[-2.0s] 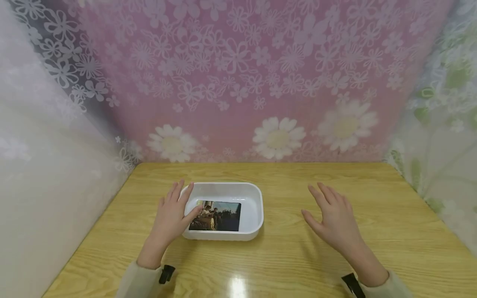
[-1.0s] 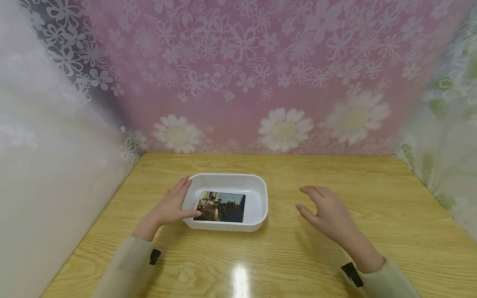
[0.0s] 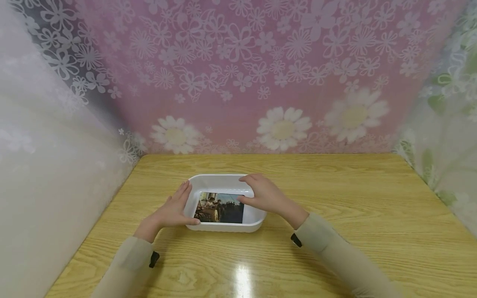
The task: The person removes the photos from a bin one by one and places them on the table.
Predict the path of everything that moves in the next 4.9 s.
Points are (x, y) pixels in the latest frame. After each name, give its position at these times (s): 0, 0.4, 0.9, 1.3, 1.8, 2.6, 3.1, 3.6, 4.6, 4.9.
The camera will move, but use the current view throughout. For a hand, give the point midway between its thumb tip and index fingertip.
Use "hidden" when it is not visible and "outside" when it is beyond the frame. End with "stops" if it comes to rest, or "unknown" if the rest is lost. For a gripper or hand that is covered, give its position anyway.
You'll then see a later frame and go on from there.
harbor scene photo with blue sky: (219, 208) (219, 208) (219, 208) (219, 208) (219, 206) (222, 204) (230, 181) (270, 155) (287, 172) (288, 179)
right hand: (243, 188) (234, 190) (230, 201) (232, 206) (232, 203) (237, 192) (250, 173) (291, 160) (306, 174) (307, 181)

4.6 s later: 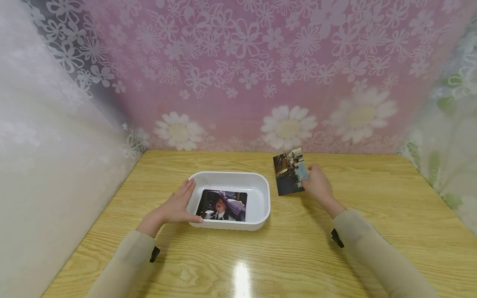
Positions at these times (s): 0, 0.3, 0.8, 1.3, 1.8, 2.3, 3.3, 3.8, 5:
harbor scene photo with blue sky: (291, 171) (292, 179) stops
right hand: (311, 174) (311, 181) (307, 187) (305, 185) (285, 180) (258, 184) (236, 203) (237, 204) (241, 194)

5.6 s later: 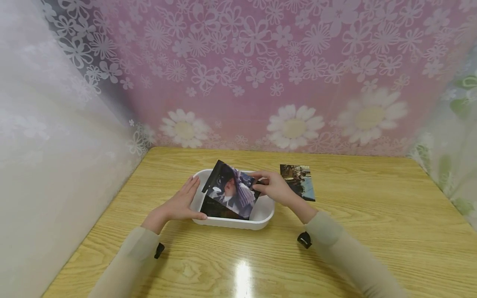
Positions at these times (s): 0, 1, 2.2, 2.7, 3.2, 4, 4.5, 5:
photo of woman in purple hat: (232, 190) (335, 159) (348, 180) (346, 184) stops
right hand: (256, 180) (354, 169) (366, 186) (367, 196) (365, 198) (361, 196) (353, 180) (340, 175)

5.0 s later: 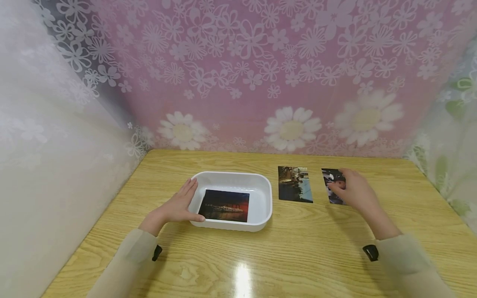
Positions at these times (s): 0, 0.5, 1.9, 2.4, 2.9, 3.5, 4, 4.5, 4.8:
right hand: (337, 176) (306, 177) (244, 192) (237, 198) (238, 203) (240, 204) (243, 199) (245, 194) (246, 194)

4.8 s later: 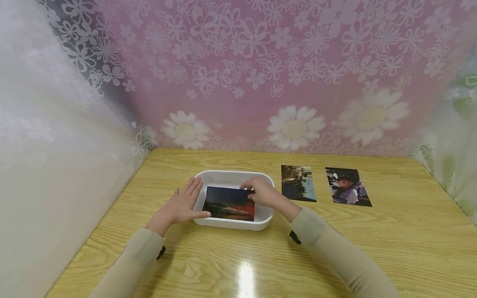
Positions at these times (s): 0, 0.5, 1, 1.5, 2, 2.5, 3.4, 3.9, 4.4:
dark photo of ship at sunset: (229, 204) (231, 198) (258, 168) (313, 164) (366, 170) (397, 184) hidden hidden (394, 193)
right hand: (249, 193) (255, 187) (285, 169) (340, 172) (390, 181) (423, 195) unknown

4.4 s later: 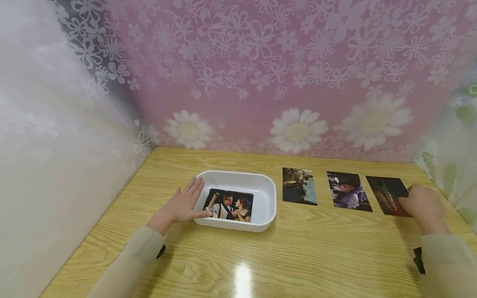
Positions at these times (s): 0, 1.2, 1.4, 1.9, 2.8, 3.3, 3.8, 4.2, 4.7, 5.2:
right hand: (408, 198) (281, 187) (271, 188) (251, 194) (246, 205) (248, 205) (249, 207) (249, 207) (249, 201) (251, 194)

